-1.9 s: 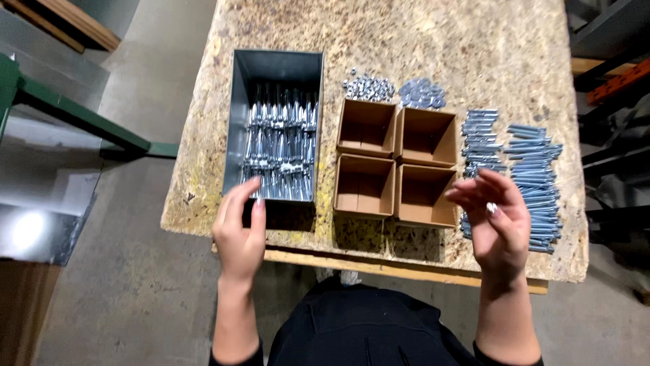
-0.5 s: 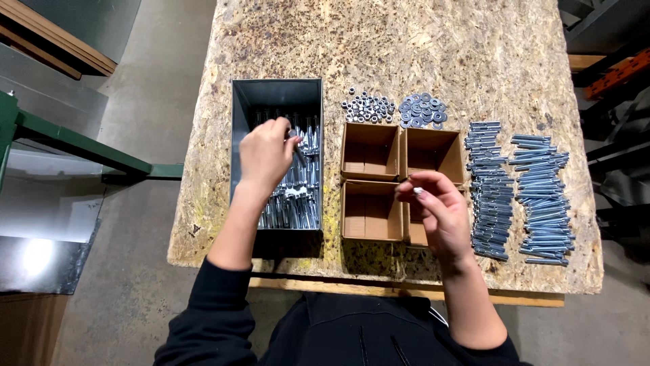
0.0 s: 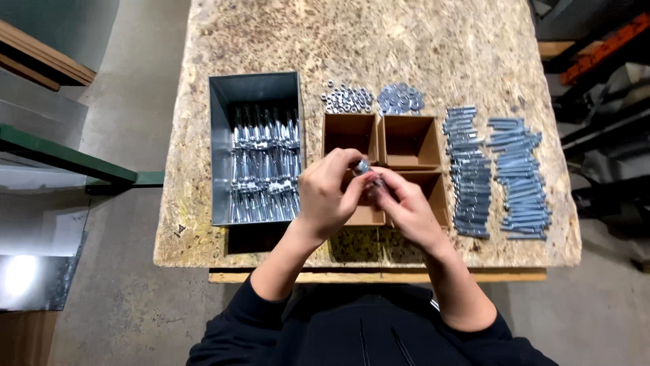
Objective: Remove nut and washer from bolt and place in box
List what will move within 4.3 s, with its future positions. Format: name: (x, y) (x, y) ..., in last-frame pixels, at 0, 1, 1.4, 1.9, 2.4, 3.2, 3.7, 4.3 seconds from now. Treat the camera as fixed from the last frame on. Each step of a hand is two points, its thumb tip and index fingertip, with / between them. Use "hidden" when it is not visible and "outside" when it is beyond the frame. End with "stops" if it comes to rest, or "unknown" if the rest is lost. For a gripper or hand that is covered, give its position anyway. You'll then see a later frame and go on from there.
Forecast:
steel anchor bolt: (374, 178) (392, 193) (396, 194) (398, 193) (396, 195) (430, 172) (428, 170) (396, 191)
steel hex nut: (362, 165) (378, 184) (384, 191) (389, 192) hidden hidden hidden (349, 155)
flat steel washer: (365, 168) (384, 189) (386, 187) (390, 188) (386, 190) (420, 171) (416, 171) (384, 189)
slotted metal sleeve: (375, 180) (390, 192) (394, 193) (397, 192) (394, 194) (429, 172) (427, 169) (394, 190)
left hand: (374, 173)/(363, 159) (377, 181)/(370, 193) (380, 187)/(372, 190) (387, 196)/(387, 183) (384, 186)/(376, 188) (361, 148)/(361, 148) (351, 150)/(352, 152) (389, 200)/(396, 166)
right hand: (373, 193)/(361, 174) (392, 194)/(384, 193) (398, 194)/(388, 195) (403, 196)/(394, 195) (398, 194)/(389, 193) (435, 173)/(428, 169) (432, 169)/(427, 163) (400, 192)/(392, 187)

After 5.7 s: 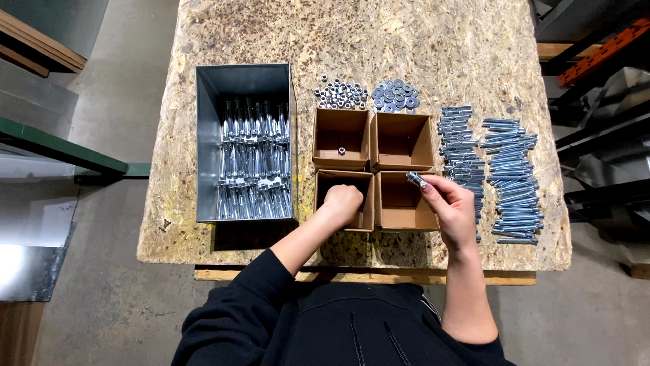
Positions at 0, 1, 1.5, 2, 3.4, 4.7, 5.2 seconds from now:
steel anchor bolt: (419, 182) (424, 199) (463, 198) (504, 172) hidden hidden hidden
slotted metal sleeve: (416, 180) (417, 195) (412, 189) hidden (403, 223) stops
left hand: (348, 206)/(348, 205) (400, 195)/(407, 187) (394, 195)/(390, 189) (401, 211)/(397, 208) (396, 158)/(394, 159) (251, 142)/(252, 141) (272, 138)/(260, 135)
right hand: (423, 183)/(418, 177) (434, 178)/(416, 186) (476, 194)/(466, 197) (518, 169)/(507, 172) (487, 133)/(492, 114) (434, 158)/(430, 151) (433, 166)/(428, 160)

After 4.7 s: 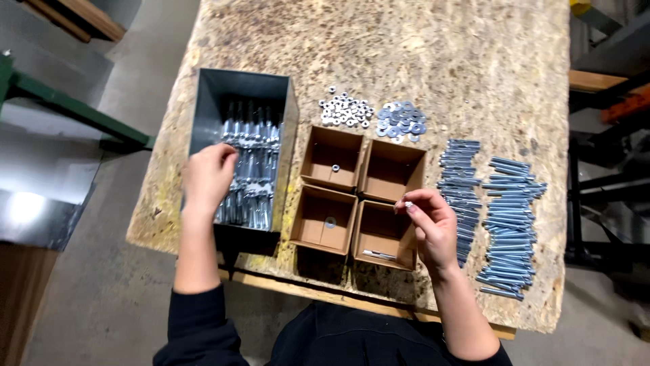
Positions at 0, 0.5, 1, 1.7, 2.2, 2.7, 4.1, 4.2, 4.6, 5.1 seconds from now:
steel anchor bolt: hidden hidden (252, 134) (412, 208) (400, 200) (391, 199) (380, 186) (381, 184) (392, 181) (400, 184)
steel hex nut: hidden hidden (240, 127) (402, 202) (390, 195) (381, 192) (369, 179) hidden hidden hidden
flat steel washer: hidden hidden (244, 129) (406, 204) (394, 196) (384, 195) (373, 181) (375, 180) (385, 176) (393, 179)
slotted metal sleeve: hidden hidden (256, 137) (412, 208) (399, 200) (390, 199) (379, 184) (380, 183) (391, 180) (400, 184)
left hand: (234, 155)/(237, 153) (266, 147)/(256, 142) (254, 127)/(238, 127) (404, 202)/(400, 196) (383, 198)/(391, 190) (380, 182)/(374, 190) (374, 161)/(353, 186) (375, 171)/(372, 170) (348, 150)/(339, 153) (329, 162)/(328, 162)
right hand: (409, 206)/(408, 197) (405, 215)/(402, 207) (422, 201)/(421, 186) (411, 211)/(404, 202) (398, 204)/(395, 194) (393, 203)/(388, 193) (381, 190)/(379, 181) (383, 189)/(380, 179) (395, 188)/(391, 179) (404, 190)/(401, 181)

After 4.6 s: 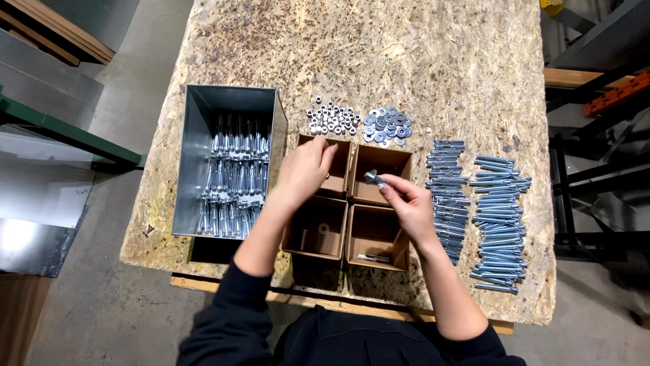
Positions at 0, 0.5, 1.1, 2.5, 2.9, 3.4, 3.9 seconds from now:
steel anchor bolt: (379, 182) (386, 184) (372, 197) (391, 197) (410, 197) (448, 183) (458, 182)
flat steel washer: (372, 177) (379, 179) (361, 192) hidden hidden hidden hidden
slotted metal sleeve: (378, 181) (386, 184) (370, 196) (384, 195) (388, 186) (392, 177) (400, 190)
left hand: (335, 154)/(327, 158) (319, 169)/(319, 169) (358, 203)/(365, 184) (350, 207)/(350, 186) (396, 198)/(404, 186) (381, 181)/(378, 177) (381, 192)/(381, 188)
right hand: (382, 188)/(378, 180) (390, 189)/(387, 180) (372, 199)/(368, 190) (390, 203)/(385, 189) (417, 198)/(407, 178) (461, 186)/(452, 179) (470, 185)/(463, 178)

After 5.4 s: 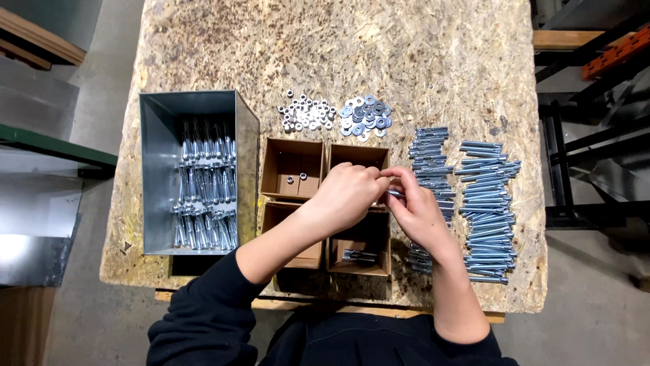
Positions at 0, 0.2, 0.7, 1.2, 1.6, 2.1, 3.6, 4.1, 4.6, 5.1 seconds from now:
steel anchor bolt: (394, 193) (383, 181) hidden hidden hidden hidden (340, 194) hidden hidden hidden
left hand: (368, 190)/(380, 181) (358, 180)/(366, 175) (365, 185)/(362, 183) (362, 195)/(359, 194) (366, 197)/(364, 195) (360, 174)/(365, 162) (182, 175)/(193, 163) (206, 170)/(194, 160) (182, 162)/(172, 154) (308, 218)/(300, 202)
right hand: (388, 196)/(381, 173) (395, 188)/(391, 161) (428, 172)/(429, 157) (415, 163)/(413, 151) (408, 161)/(406, 150) (412, 161)/(408, 150) (380, 181)/(374, 173) (345, 209)/(339, 201) (339, 220)/(333, 210) (309, 225)/(298, 201)

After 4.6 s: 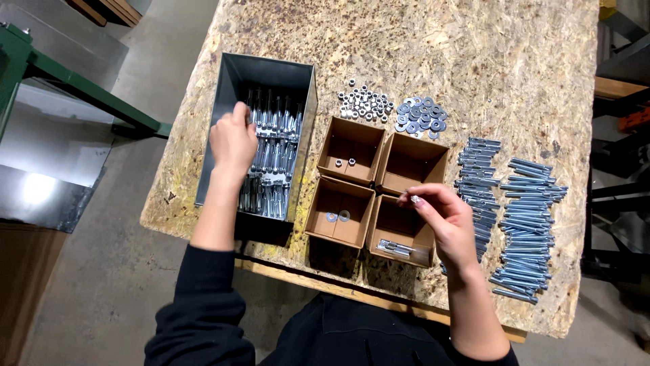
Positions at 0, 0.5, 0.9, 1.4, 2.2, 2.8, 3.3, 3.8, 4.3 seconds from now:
steel anchor bolt with sleeve: hidden (390, 185) (412, 207) (402, 204) (385, 170) (389, 161) (389, 157) (394, 158) (412, 156)
steel hex nut: hidden (387, 178) hidden hidden (378, 167) (383, 157) (380, 158) (390, 152) hidden
flat steel washer: hidden (388, 180) (409, 204) (398, 202) (381, 169) (385, 159) (386, 156) (392, 156) (407, 152)
left hand: (252, 126)/(246, 117) (395, 189)/(394, 172) (407, 204)/(399, 199) (396, 194)/(388, 200) (378, 153)/(369, 157) (385, 142)/(381, 151) (381, 147)/(369, 167) (388, 147)/(388, 145) (368, 162)/(362, 151)
right hand: (414, 201)/(409, 190) (387, 198)/(380, 175) (413, 212)/(407, 203) (405, 207)/(397, 199) (389, 174)/(381, 167) (392, 166)/(386, 158) (391, 162)/(387, 155) (394, 162)/(390, 153) (412, 160)/(409, 152)

